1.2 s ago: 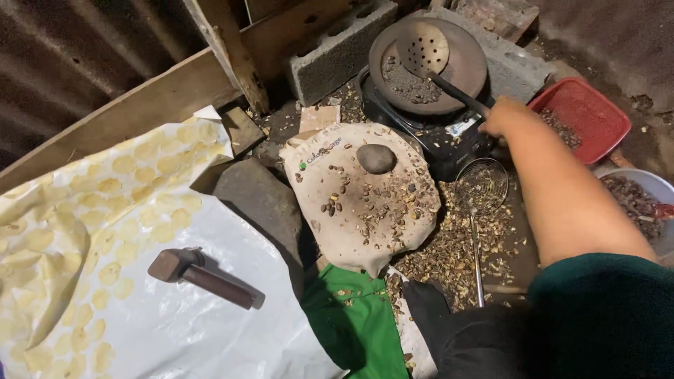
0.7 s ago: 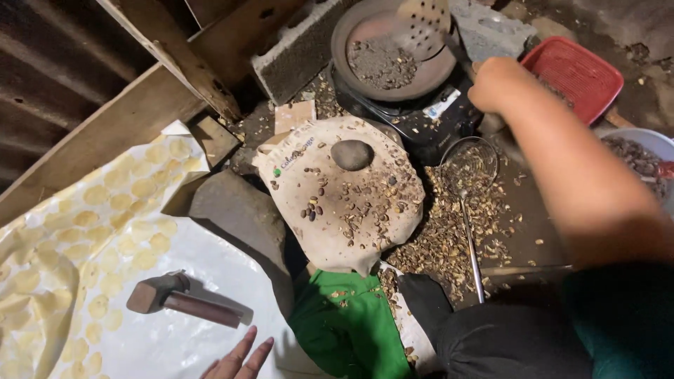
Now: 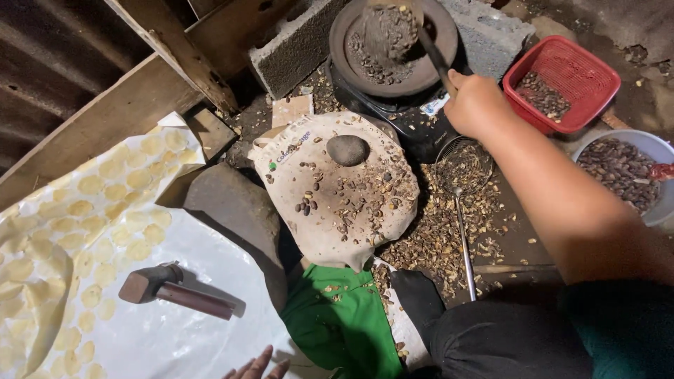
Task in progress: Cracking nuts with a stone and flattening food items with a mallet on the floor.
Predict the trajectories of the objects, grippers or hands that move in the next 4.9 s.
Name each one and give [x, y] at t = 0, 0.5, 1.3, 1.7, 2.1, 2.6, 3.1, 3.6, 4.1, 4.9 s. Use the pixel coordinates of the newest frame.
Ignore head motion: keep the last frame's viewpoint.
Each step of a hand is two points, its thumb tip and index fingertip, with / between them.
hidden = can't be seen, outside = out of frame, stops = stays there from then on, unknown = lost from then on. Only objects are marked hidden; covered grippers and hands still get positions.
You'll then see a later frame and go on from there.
slotted metal spatula with wooden handle: [433, 55] [436, 60] [422, 82] [434, 72] stops
small round grey stone: [348, 149] [348, 149] [348, 149] [348, 149] [348, 149] [336, 144] [306, 159] [309, 159] [303, 165] [311, 159]
small bunch of dark roasted nuts: [306, 205] [306, 205] [306, 205] [306, 205] [306, 205] [296, 191] [286, 178] [283, 174] hidden hidden
left hand: [288, 374]/[284, 358] [286, 370]/[284, 356] [277, 373]/[277, 355] outside/[300, 350] [290, 248]/[288, 228] [324, 188]/[318, 184] [310, 193]/[298, 180] [310, 186]/[307, 181] [316, 183]/[302, 171] [320, 185]/[299, 170]
right hand: [454, 103]/[455, 75] [462, 107]/[459, 79] [448, 125]/[444, 108] [341, 168]/[333, 169] [332, 230]/[321, 208] [347, 161]/[335, 138] [325, 176]/[310, 152] [323, 167]/[321, 150] [322, 179]/[318, 154] [329, 173]/[323, 150]

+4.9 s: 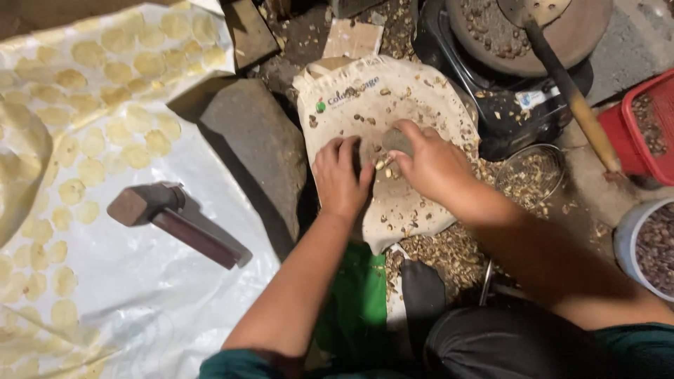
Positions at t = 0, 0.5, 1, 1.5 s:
small round grey stone: [397, 143] [393, 138] [391, 154] [383, 137]
left hand: [374, 164]/[357, 140] [359, 160]/[357, 147] [373, 151]/[367, 148] [355, 152]/[353, 141]
right hand: [396, 158]/[395, 127] [393, 147]/[393, 125] [390, 169]/[387, 139] [383, 147]/[386, 123]

